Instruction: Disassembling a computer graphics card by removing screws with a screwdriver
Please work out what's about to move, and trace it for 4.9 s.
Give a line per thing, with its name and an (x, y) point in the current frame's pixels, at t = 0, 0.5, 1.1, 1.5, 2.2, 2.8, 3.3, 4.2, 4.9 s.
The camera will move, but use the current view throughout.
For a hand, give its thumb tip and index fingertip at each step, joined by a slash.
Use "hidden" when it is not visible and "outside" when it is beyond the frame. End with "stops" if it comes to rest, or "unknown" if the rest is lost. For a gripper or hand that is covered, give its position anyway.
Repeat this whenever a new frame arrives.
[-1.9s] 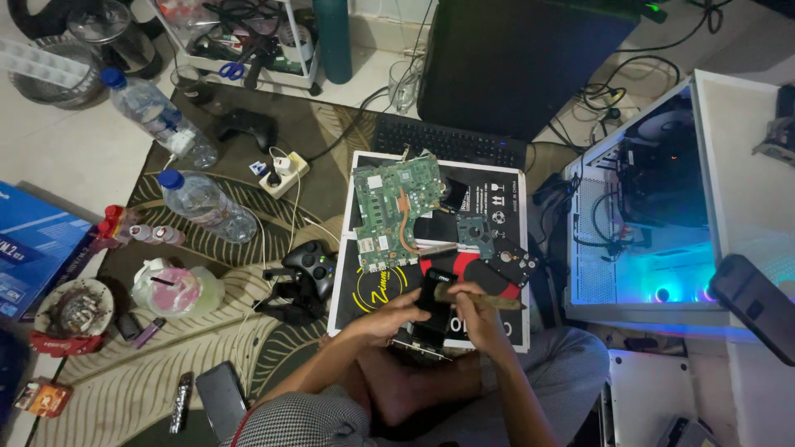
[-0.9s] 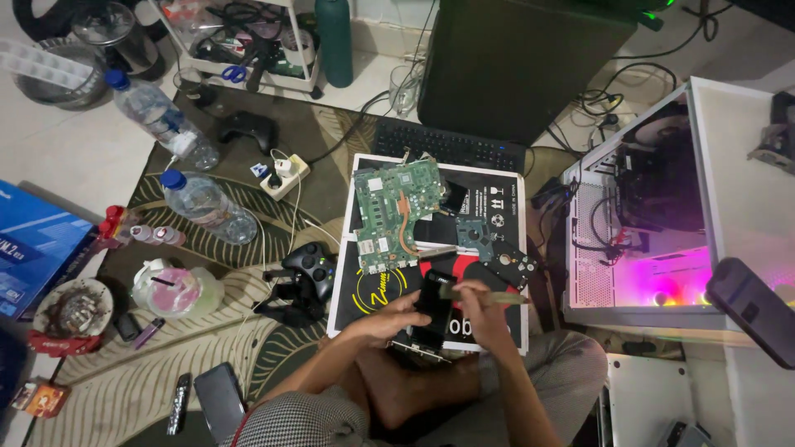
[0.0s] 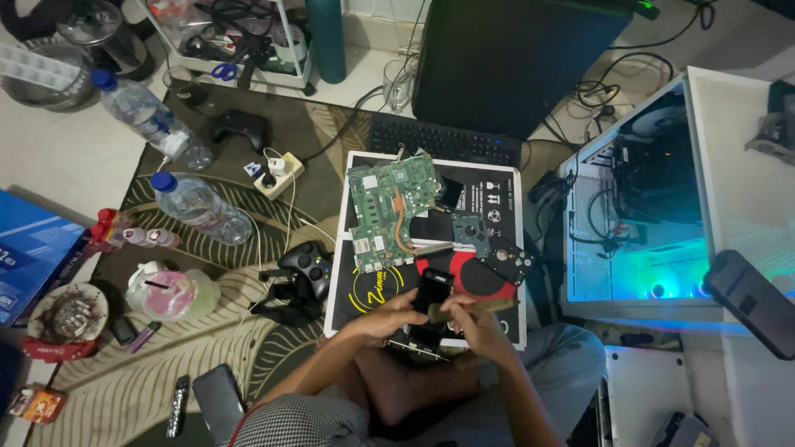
wooden-handled paintbrush: (471, 308) (486, 295) (470, 305) (474, 298) (472, 299) (471, 301) (473, 302) (482, 299) (486, 292)
right hand: (452, 305)/(443, 307) (468, 289)/(456, 287) (455, 300)/(444, 302) (457, 294)/(444, 295) (454, 297)/(443, 300) (453, 298)/(441, 297) (453, 299)/(442, 300) (462, 294)/(451, 298) (470, 285)/(458, 288)

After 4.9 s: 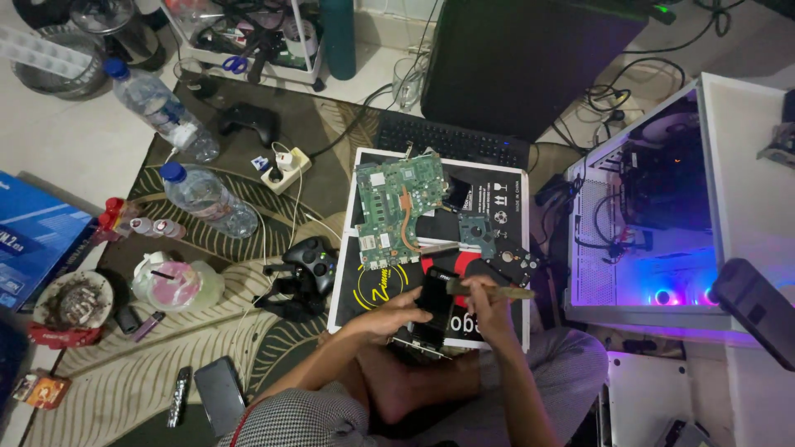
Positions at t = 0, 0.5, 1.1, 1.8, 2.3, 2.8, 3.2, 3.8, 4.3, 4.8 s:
right hand: (474, 283)/(462, 285) (469, 290)/(458, 291) (474, 291)/(457, 295) (478, 290)/(462, 293) (478, 289)/(462, 291) (477, 290)/(461, 293) (477, 290)/(461, 293) (476, 290)/(462, 293) (467, 294)/(454, 302) (463, 294)/(451, 296)

